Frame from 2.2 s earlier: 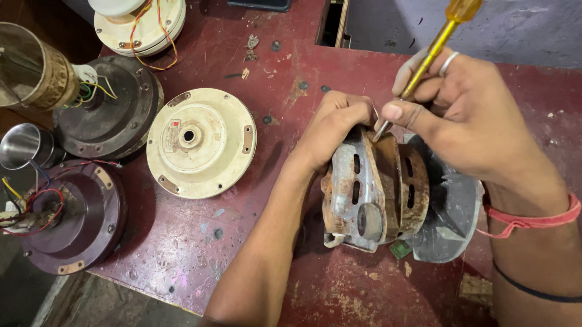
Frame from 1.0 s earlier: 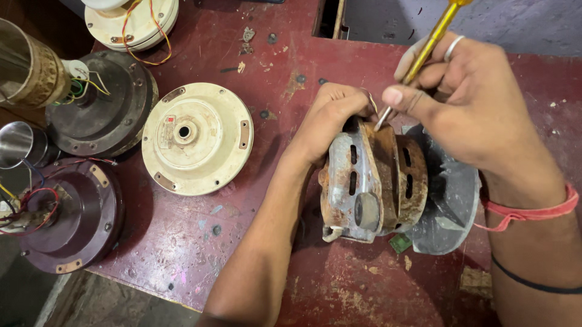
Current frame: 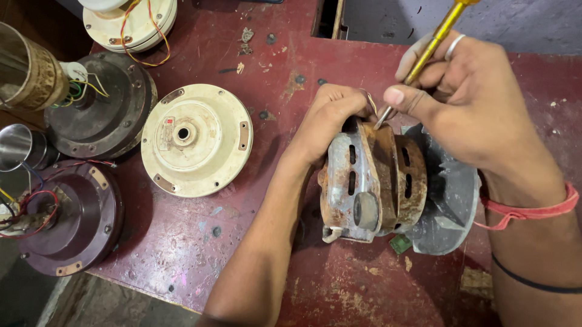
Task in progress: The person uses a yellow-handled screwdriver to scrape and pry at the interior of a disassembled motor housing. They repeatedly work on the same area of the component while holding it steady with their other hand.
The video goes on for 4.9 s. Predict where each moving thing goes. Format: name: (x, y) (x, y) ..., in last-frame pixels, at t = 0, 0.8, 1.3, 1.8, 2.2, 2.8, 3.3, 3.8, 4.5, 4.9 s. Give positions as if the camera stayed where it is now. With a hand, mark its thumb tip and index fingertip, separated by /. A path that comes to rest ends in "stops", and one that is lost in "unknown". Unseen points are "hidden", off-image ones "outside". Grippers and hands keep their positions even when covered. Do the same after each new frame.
yellow-handled screwdriver: (431, 47) (430, 38) (434, 37) (449, 26) (470, 20) (463, 29) (432, 22) (430, 28) (431, 28) (418, 33)
left hand: (362, 104)/(370, 121) (364, 107)/(370, 125) (364, 106)/(363, 125) (364, 106)/(372, 122) (369, 102)/(370, 120) (368, 108)/(365, 127) (365, 102)/(362, 123) (363, 103)/(363, 125) (364, 105)/(359, 126) (366, 104)/(371, 125)
right hand: (391, 90)/(400, 77) (382, 101)/(390, 83) (389, 97)/(396, 78) (390, 101)/(399, 85) (397, 92)/(405, 86) (395, 106)/(400, 98) (384, 97)/(388, 80) (383, 96)/(388, 81) (384, 97)/(390, 83) (382, 105)/(384, 91)

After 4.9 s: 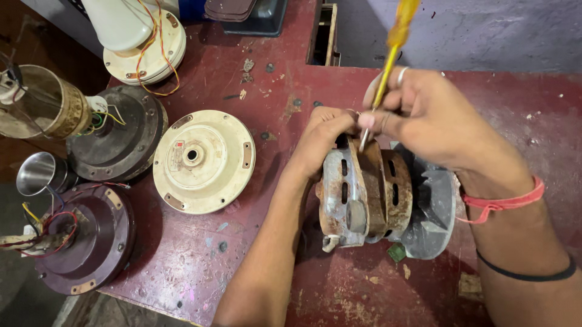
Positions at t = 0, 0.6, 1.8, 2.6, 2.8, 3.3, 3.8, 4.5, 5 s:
yellow-handled screwdriver: (391, 60) (394, 54) (401, 55) stops

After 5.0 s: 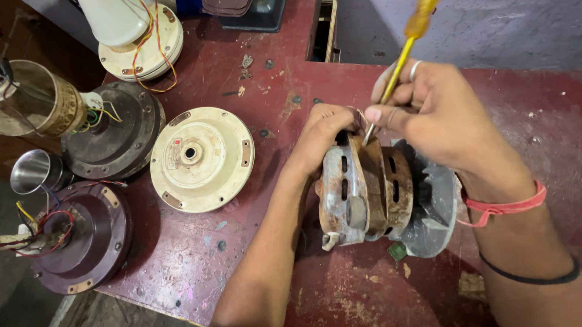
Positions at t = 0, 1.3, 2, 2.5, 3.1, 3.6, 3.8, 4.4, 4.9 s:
yellow-handled screwdriver: (404, 55) (410, 57) (403, 60) (405, 58) (501, 31) (477, 46) (468, 51) (444, 66) (420, 62)
right hand: (372, 113)/(372, 101) (375, 117)/(378, 105) (374, 125)/(377, 111) (377, 123)/(376, 109) (464, 49)/(467, 56) (520, 59)/(522, 58) (511, 62)/(514, 58) (414, 112)/(413, 103) (386, 119)/(387, 111)

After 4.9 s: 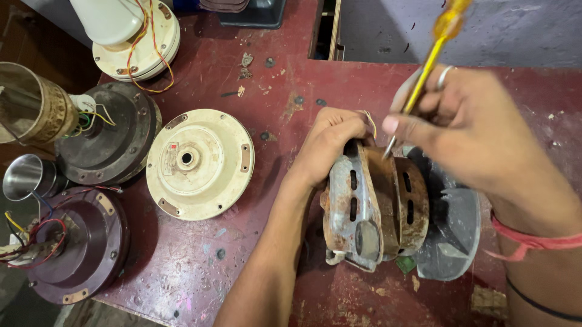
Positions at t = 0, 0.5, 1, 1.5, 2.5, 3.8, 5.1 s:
yellow-handled screwdriver: (431, 62) (428, 60) (427, 58) (497, 84) (509, 206) (434, 57) (509, 88)
right hand: (392, 123)/(394, 114) (388, 117)/(389, 109) (389, 114)/(394, 107) (402, 144)/(410, 142) (410, 156)/(422, 164) (409, 102)/(400, 110) (406, 148)/(411, 138)

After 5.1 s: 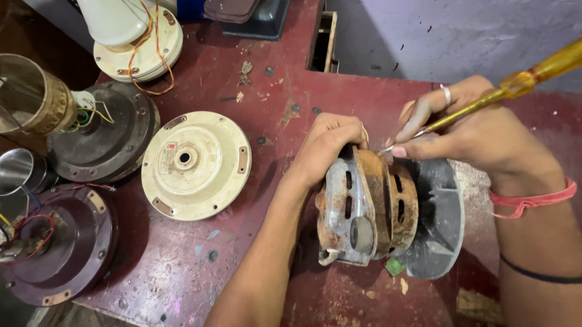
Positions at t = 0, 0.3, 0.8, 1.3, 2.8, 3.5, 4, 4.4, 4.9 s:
yellow-handled screwdriver: (486, 100) (485, 96) (484, 111) (489, 121) (479, 130) (480, 130) (482, 132) (477, 132) (477, 131)
right hand: (397, 152)/(402, 143) (395, 154)/(405, 146) (390, 152)/(400, 146) (396, 154)/(410, 151) (389, 159)/(394, 154) (388, 152)/(398, 151) (388, 160)/(393, 157) (384, 160)/(389, 156) (381, 156)/(387, 153)

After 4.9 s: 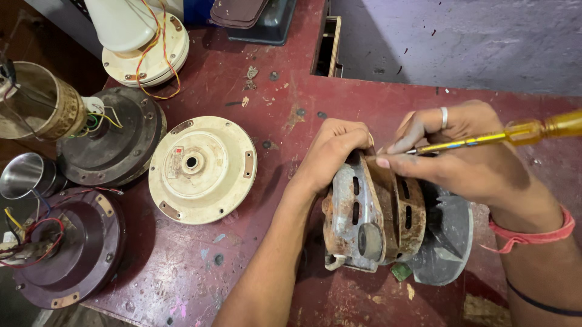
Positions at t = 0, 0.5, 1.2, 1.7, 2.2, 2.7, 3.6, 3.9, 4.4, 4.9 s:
yellow-handled screwdriver: (486, 139) (485, 143) (505, 128) (466, 70) (420, 80) (409, 78) (403, 75) (408, 74) (405, 76) (509, 50)
right hand: (389, 162)/(394, 159) (390, 168)/(398, 167) (404, 127)/(411, 120) (403, 123)/(398, 122) (386, 148)/(386, 135) (377, 145)/(379, 129) (374, 150)/(377, 133) (378, 145)/(383, 126) (378, 145)/(380, 127) (522, 53)/(521, 53)

